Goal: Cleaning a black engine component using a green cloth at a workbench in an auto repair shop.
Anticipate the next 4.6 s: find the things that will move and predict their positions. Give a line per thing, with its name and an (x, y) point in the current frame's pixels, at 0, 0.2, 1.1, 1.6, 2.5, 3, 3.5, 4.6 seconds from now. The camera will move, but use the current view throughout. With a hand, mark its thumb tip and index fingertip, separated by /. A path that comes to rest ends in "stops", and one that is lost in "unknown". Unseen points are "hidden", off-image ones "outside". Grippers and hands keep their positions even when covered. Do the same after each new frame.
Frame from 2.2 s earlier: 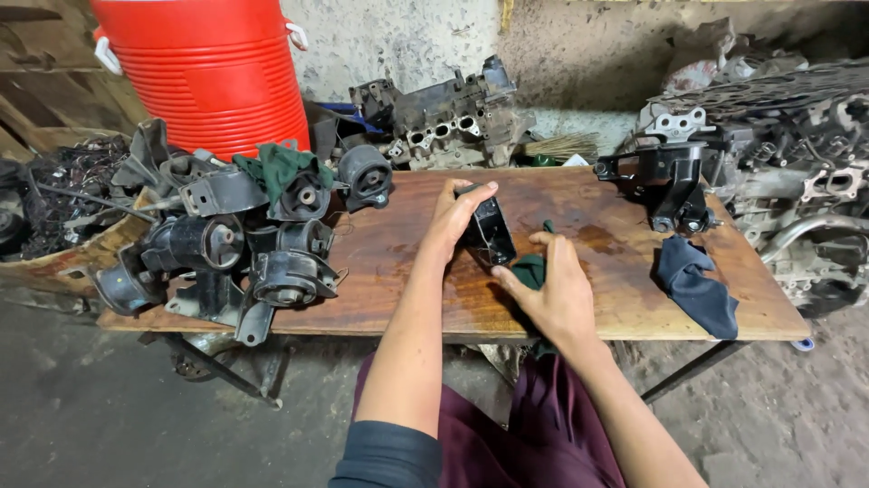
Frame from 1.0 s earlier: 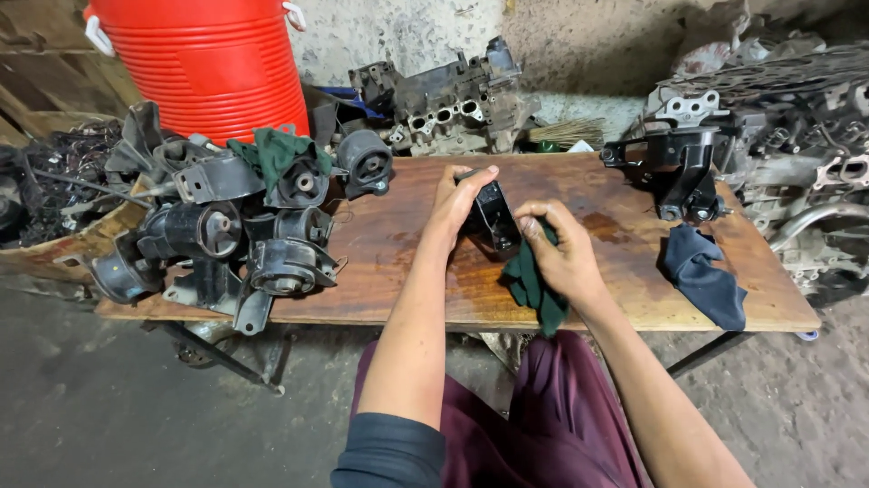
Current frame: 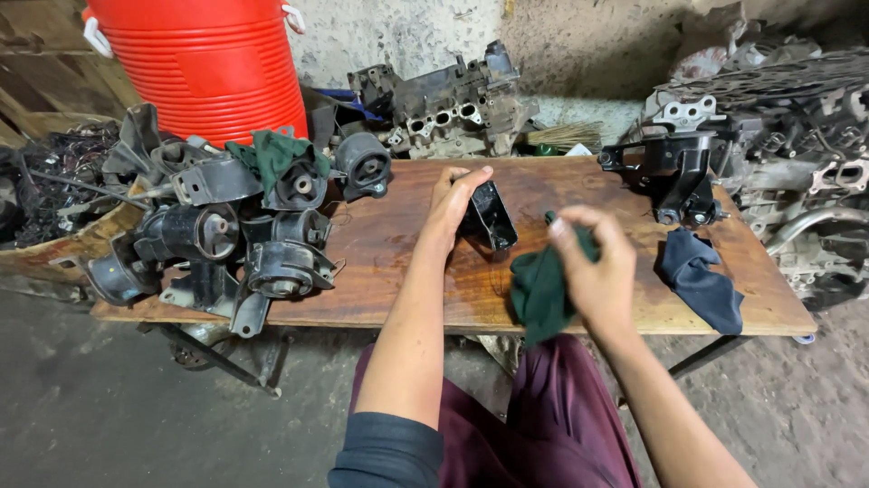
dark green cloth: (546, 282) (548, 217) (475, 208) (492, 217) (482, 231) (488, 229) (534, 220) (475, 229)
left hand: (492, 170)/(476, 178) (483, 164)/(476, 178) (460, 156)/(479, 177) (454, 160)/(477, 178) (460, 161)/(473, 181) (454, 164)/(468, 181) (454, 168)/(478, 183) (449, 161)/(463, 180)
right hand: (552, 228)/(556, 214) (603, 159)/(613, 156) (447, 238)/(472, 187) (452, 255)/(475, 209) (469, 222)/(474, 196) (488, 212)/(483, 190) (573, 204)/(568, 185) (457, 265)/(472, 221)

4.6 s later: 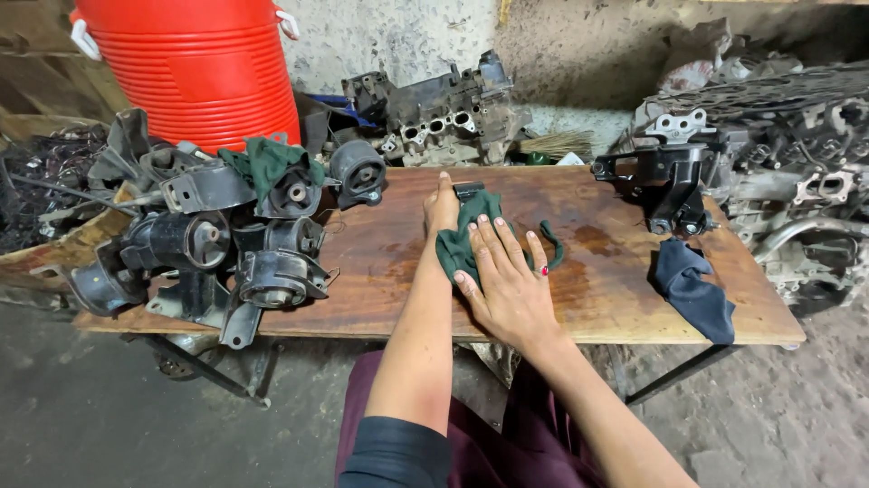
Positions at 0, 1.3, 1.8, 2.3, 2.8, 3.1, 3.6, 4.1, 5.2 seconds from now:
black metal engine mount bracket: (470, 225) (471, 228) (476, 224) (485, 221) (476, 236) (471, 242) (463, 245) (454, 235) (466, 236)
dark green cloth: (472, 239) (467, 230) (477, 240) (570, 236) (493, 258) (479, 251) (480, 237) (539, 240) (467, 247)
left hand: (446, 168)/(459, 187) (450, 172)/(468, 183) (449, 169)/(461, 186) (430, 185)/(461, 186) (433, 220)/(441, 211) (424, 233)/(428, 235) (507, 195)/(495, 205) (447, 192)/(453, 194) (463, 184)/(483, 200)
right hand: (454, 275)/(470, 230) (458, 243)/(474, 200) (469, 272)/(482, 231) (611, 231)/(603, 223) (505, 230)/(507, 222) (464, 267)/(479, 236) (486, 254)/(475, 233) (576, 240)/(572, 231) (443, 307)/(463, 235)

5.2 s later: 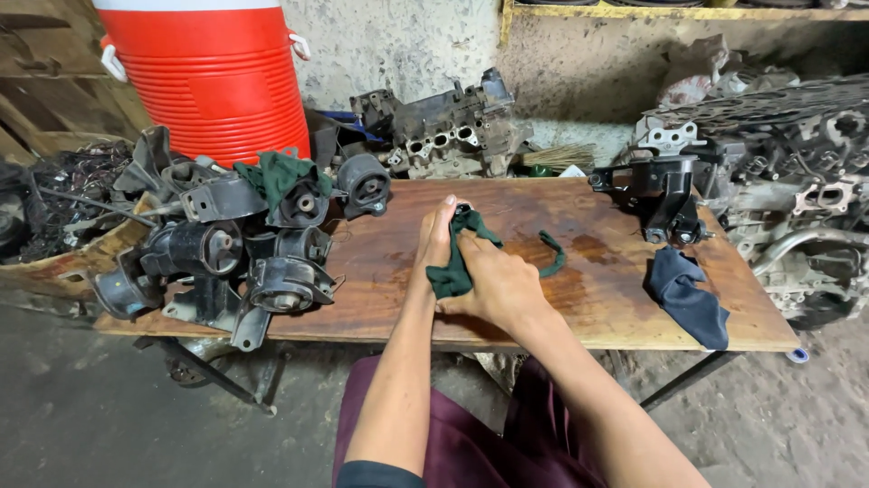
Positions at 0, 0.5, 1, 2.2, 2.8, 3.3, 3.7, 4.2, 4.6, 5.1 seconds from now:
black metal engine mount bracket: (462, 244) (460, 242) (471, 238) (472, 243) (473, 245) stops
dark green cloth: (462, 255) (474, 260) (458, 268) (473, 259) (472, 272) (476, 269) (481, 266) (483, 259) (472, 273) (470, 286)
left hand: (458, 195)/(478, 211) (450, 197)/(473, 212) (456, 197)/(484, 206) (441, 200)/(477, 215) (448, 191)/(482, 203) (456, 192)/(487, 204) (458, 193)/(490, 208) (455, 190)/(485, 203) (453, 193)/(485, 207) (461, 193)/(491, 208)
right hand: (438, 311)/(458, 243) (455, 316)/(457, 246) (431, 309)/(442, 203) (433, 298)/(447, 233) (443, 283)/(450, 218) (443, 295)/(451, 222) (449, 300)/(462, 223) (457, 293)/(465, 221) (443, 284)/(467, 223) (469, 224)/(475, 233)

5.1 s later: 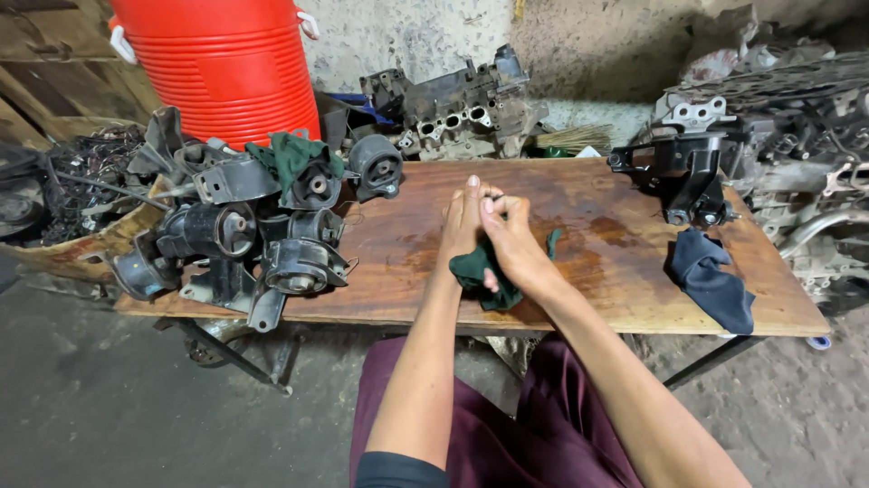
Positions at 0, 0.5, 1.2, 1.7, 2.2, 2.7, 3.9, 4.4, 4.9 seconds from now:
dark green cloth: (485, 271) (486, 272) (488, 270) (484, 273) (494, 252) (481, 246) (480, 280) (481, 277) (501, 288)
left hand: (476, 176)/(507, 191) (478, 180)/(509, 201) (477, 179)/(507, 201) (473, 178)/(505, 198) (480, 180)/(509, 199) (465, 182)/(494, 193) (465, 178)/(499, 197) (468, 173)/(503, 193) (456, 176)/(493, 192)
right hand: (484, 207)/(490, 217) (499, 238)/(508, 231) (472, 248)/(489, 220) (497, 239)/(499, 213) (450, 260)/(509, 202) (451, 251)/(492, 196) (466, 289)/(482, 232) (466, 287)/(489, 228) (517, 293)/(504, 273)

